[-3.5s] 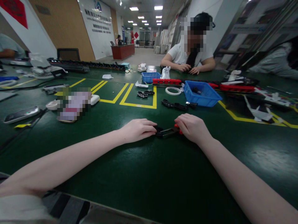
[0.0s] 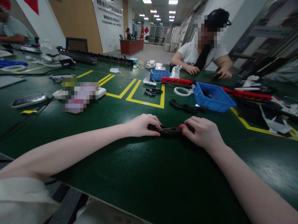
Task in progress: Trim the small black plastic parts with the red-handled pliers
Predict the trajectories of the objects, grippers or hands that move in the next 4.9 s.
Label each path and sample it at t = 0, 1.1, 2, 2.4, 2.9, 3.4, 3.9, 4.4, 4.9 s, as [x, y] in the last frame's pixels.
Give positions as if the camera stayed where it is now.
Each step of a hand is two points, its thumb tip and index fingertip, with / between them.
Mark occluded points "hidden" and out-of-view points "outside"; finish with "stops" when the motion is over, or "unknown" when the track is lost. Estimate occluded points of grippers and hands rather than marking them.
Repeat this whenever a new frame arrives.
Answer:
small black plastic part: [157, 129] [163, 130] [159, 130] stops
right hand: [181, 126]/[185, 128] [176, 134]/[183, 127] [185, 124]/[184, 127] [182, 123]/[182, 126] [182, 122]/[182, 125] [183, 122]/[183, 124] stops

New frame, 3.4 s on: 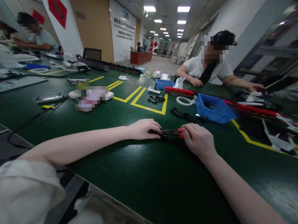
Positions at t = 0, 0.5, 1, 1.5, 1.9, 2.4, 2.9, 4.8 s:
right hand: [181, 128]/[181, 131] [181, 128]/[181, 131] [181, 130]/[181, 133] [182, 129]/[181, 131] [183, 129]/[181, 132] [177, 132]/[179, 132] [177, 135]/[180, 134] [175, 131]/[182, 130]

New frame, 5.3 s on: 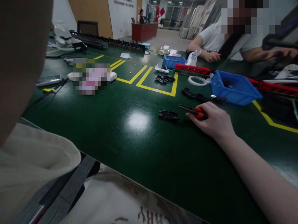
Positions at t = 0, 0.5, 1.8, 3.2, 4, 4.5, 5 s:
red-handled pliers: [194, 111] [191, 112] [189, 117] [186, 117] [186, 117] [188, 117] [189, 117]
right hand: [187, 114]/[195, 112] [190, 115]/[194, 112] [194, 112]/[192, 115] [191, 114]/[190, 116] [188, 115]/[192, 114] [194, 112]/[194, 114] [196, 112]/[192, 115]

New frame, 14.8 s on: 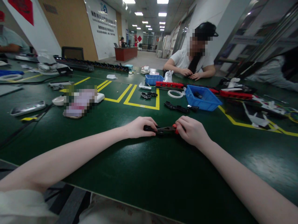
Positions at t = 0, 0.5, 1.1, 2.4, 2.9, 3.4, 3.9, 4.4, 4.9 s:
small black plastic part: [153, 129] [153, 130] [153, 130] [152, 128] [153, 132] [152, 133] [151, 133] [149, 134] [150, 132]
left hand: [155, 135]/[157, 132] [154, 135]/[157, 131] [154, 134]/[160, 122] [157, 131]/[159, 132] [156, 132]/[155, 135] [155, 132]/[155, 134] [155, 133]/[156, 135] [150, 138]/[153, 134] [152, 137]/[153, 134]

